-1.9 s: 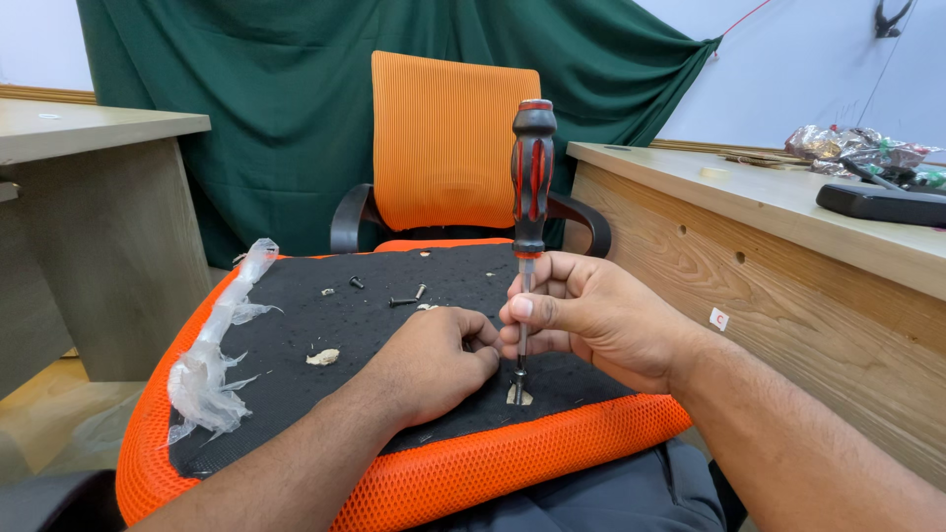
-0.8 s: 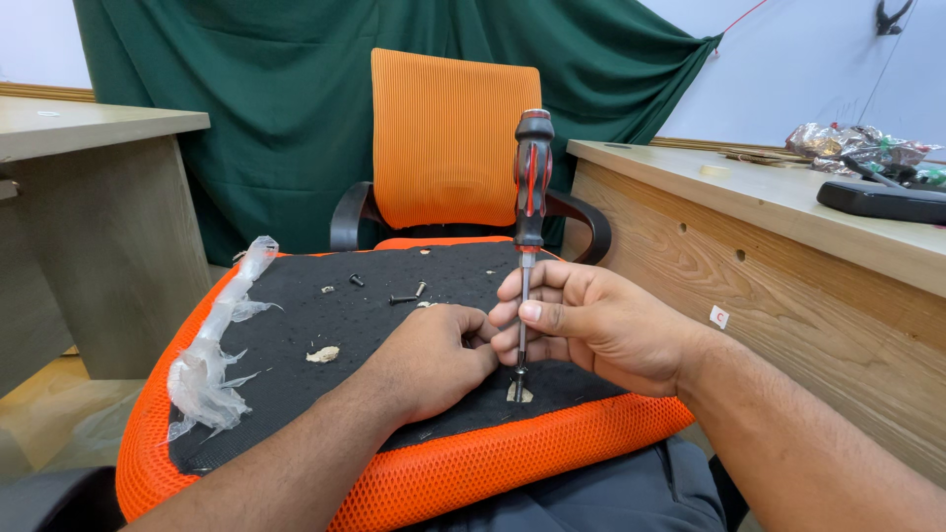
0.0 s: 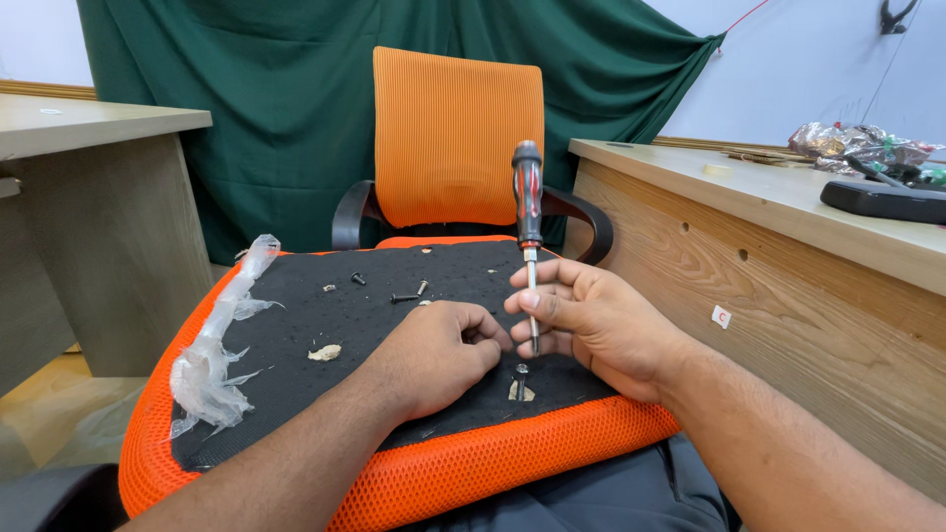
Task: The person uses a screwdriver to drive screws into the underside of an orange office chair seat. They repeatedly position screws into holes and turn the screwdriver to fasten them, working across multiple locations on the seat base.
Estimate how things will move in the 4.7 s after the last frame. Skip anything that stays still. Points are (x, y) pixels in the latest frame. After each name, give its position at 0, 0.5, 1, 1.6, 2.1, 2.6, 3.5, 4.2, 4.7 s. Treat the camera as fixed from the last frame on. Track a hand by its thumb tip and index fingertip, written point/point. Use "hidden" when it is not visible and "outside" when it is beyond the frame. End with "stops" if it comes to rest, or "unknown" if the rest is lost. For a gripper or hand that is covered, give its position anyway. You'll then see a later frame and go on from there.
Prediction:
red and black screwdriver: (529, 233) (510, 297) (477, 330) (470, 325) (463, 317) (496, 239) (517, 240) (521, 233) (536, 239)
left hand: (492, 355)/(502, 356) (493, 342)/(499, 347) (489, 350)/(489, 323) (481, 346)/(489, 328) (470, 340)/(462, 298) (500, 330)/(483, 341) (532, 375)/(521, 381) (541, 363)/(522, 382) (544, 364)/(525, 383)
right hand: (530, 294)/(520, 286) (537, 324)/(534, 324) (524, 346)/(504, 346) (520, 381)/(518, 380) (489, 347)/(493, 330) (523, 274)/(505, 287) (527, 283)/(512, 285) (546, 262)/(497, 257) (560, 231)/(511, 237)

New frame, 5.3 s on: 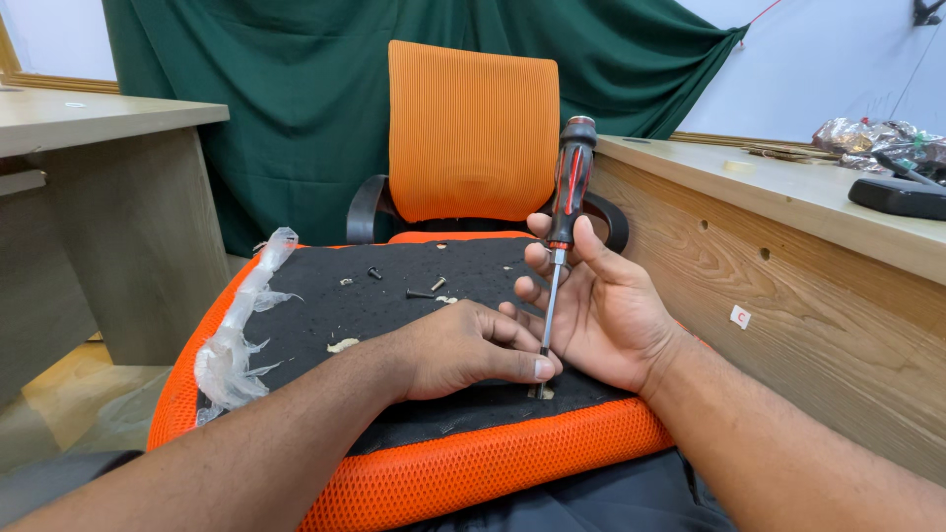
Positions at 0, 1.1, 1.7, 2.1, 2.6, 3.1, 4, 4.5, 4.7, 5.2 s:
left hand: (547, 369)/(543, 373) (546, 357)/(540, 369) (531, 357)/(524, 372) (521, 358)/(523, 370) (550, 360)/(540, 372) (544, 369)/(531, 372) (547, 369)/(526, 378) (534, 371)/(521, 378) (536, 367)/(528, 374) (520, 358)/(516, 370)
right hand: (588, 219)/(537, 222) (598, 223)/(545, 219) (561, 287)/(522, 269) (549, 299)/(531, 289) (560, 274)/(526, 283) (561, 289)/(546, 288) (567, 281)/(527, 285) (562, 286)/(527, 288) (556, 289)/(536, 293) (561, 291)/(535, 292)

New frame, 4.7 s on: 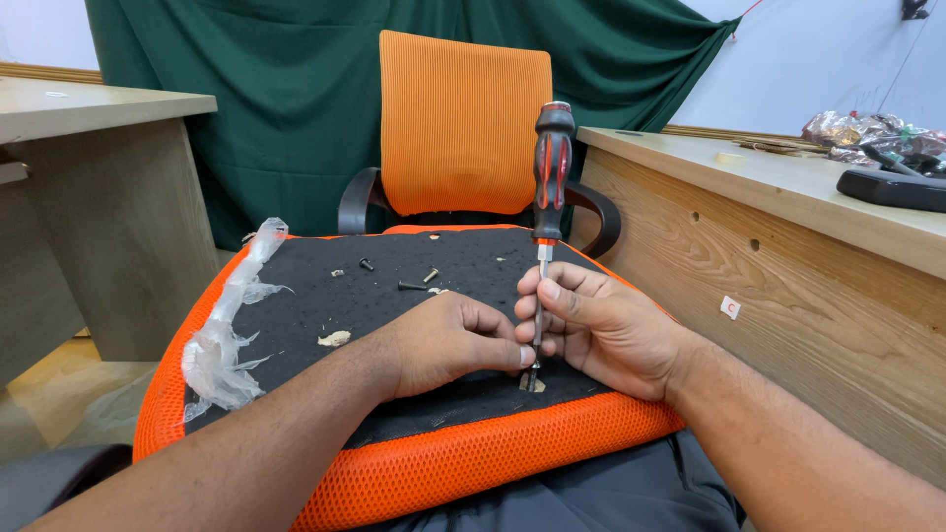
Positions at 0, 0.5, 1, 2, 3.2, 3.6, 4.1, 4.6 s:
red and black screwdriver: (547, 229) (547, 231) (543, 233) (546, 232) (549, 235) (559, 235) (556, 232) (569, 235)
left hand: (529, 360)/(521, 367) (513, 351)/(509, 363) (512, 345)/(511, 360) (515, 355)/(519, 364) (551, 381)/(538, 388) (549, 368)/(529, 377) (550, 380)/(531, 373) (546, 380)/(543, 370)
right hand: (549, 282)/(529, 286) (554, 284)/(528, 285) (553, 288)/(524, 284) (534, 303)/(523, 289) (553, 287)/(528, 287) (549, 286)/(536, 290) (553, 274)/(533, 283) (562, 278)/(529, 278)

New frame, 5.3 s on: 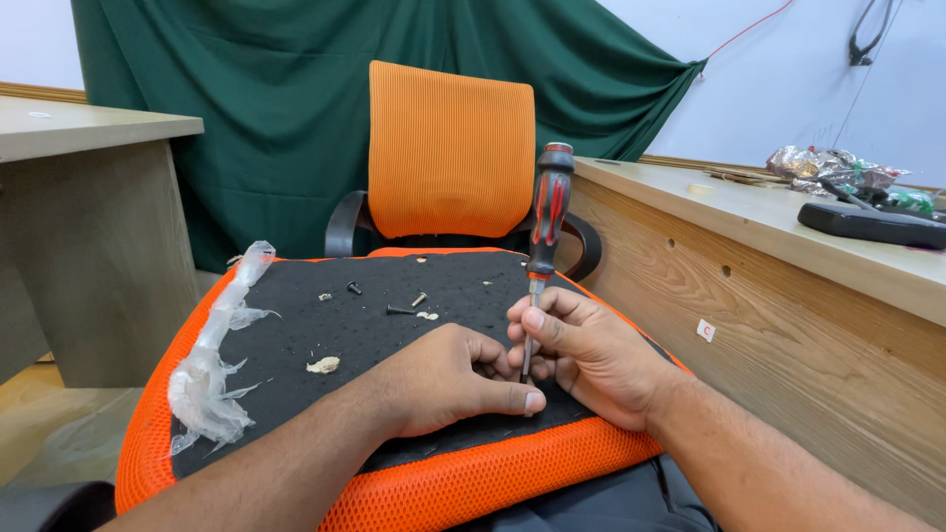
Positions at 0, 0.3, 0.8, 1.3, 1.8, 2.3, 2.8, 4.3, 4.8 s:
left hand: (539, 405)/(512, 403) (535, 405)/(516, 406) (537, 405)/(509, 411) (538, 398)/(519, 410) (535, 393)/(511, 407) (525, 376)/(518, 387) (525, 374)/(512, 391) (501, 366)/(474, 376) (488, 340)/(459, 358)

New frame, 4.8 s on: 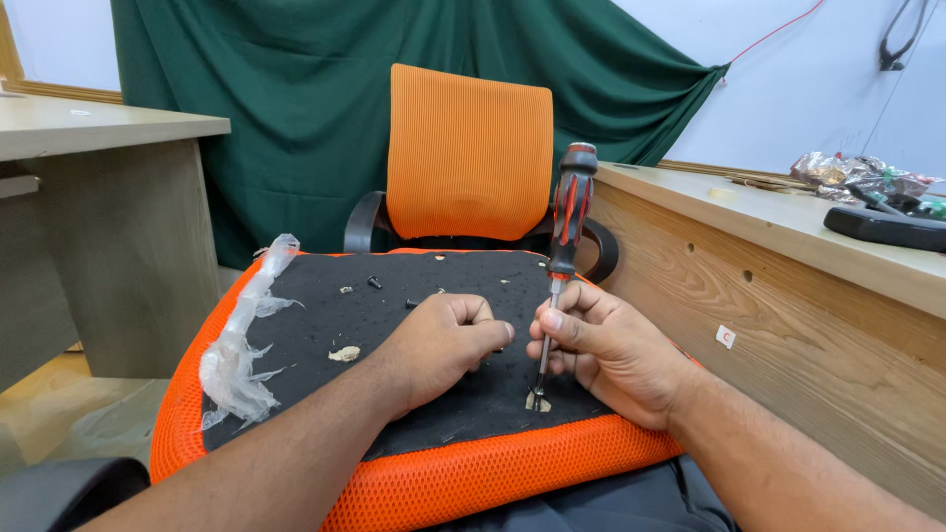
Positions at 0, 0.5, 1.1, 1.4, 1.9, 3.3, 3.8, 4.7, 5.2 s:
left hand: (511, 333)/(482, 350) (506, 340)/(483, 348) (514, 338)/(493, 353) (549, 391)/(533, 395) (550, 389)/(533, 387) (543, 389)/(526, 390) (540, 380)/(523, 394) (509, 363)/(490, 332) (500, 360)/(489, 337)

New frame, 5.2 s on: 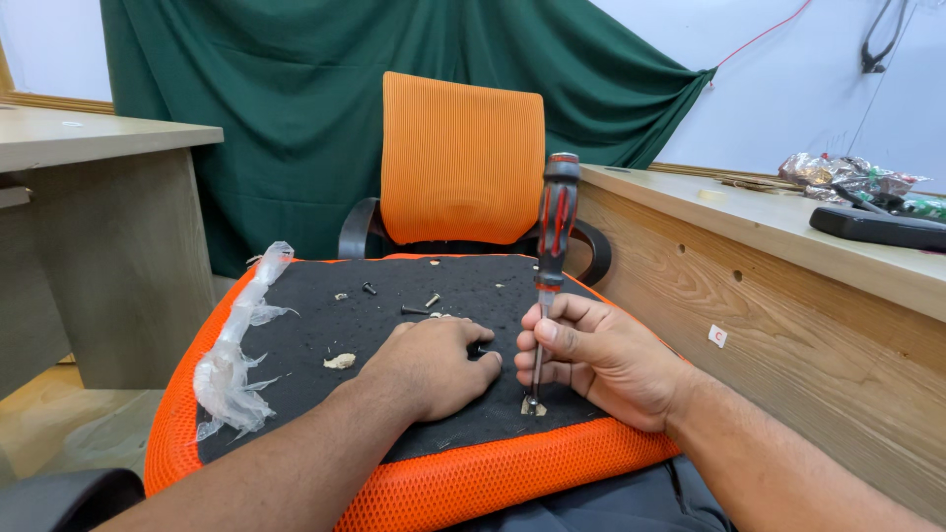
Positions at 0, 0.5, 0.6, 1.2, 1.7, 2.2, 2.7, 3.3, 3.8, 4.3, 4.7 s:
right hand: (546, 324)/(532, 321) (552, 321)/(530, 321) (544, 322)/(535, 322) (543, 332)/(536, 326) (539, 337)/(539, 338) (539, 332)/(544, 336) (538, 330)/(526, 339) (538, 338)/(527, 337) (550, 329)/(525, 333) (538, 341)/(533, 334) (539, 333)/(537, 332)

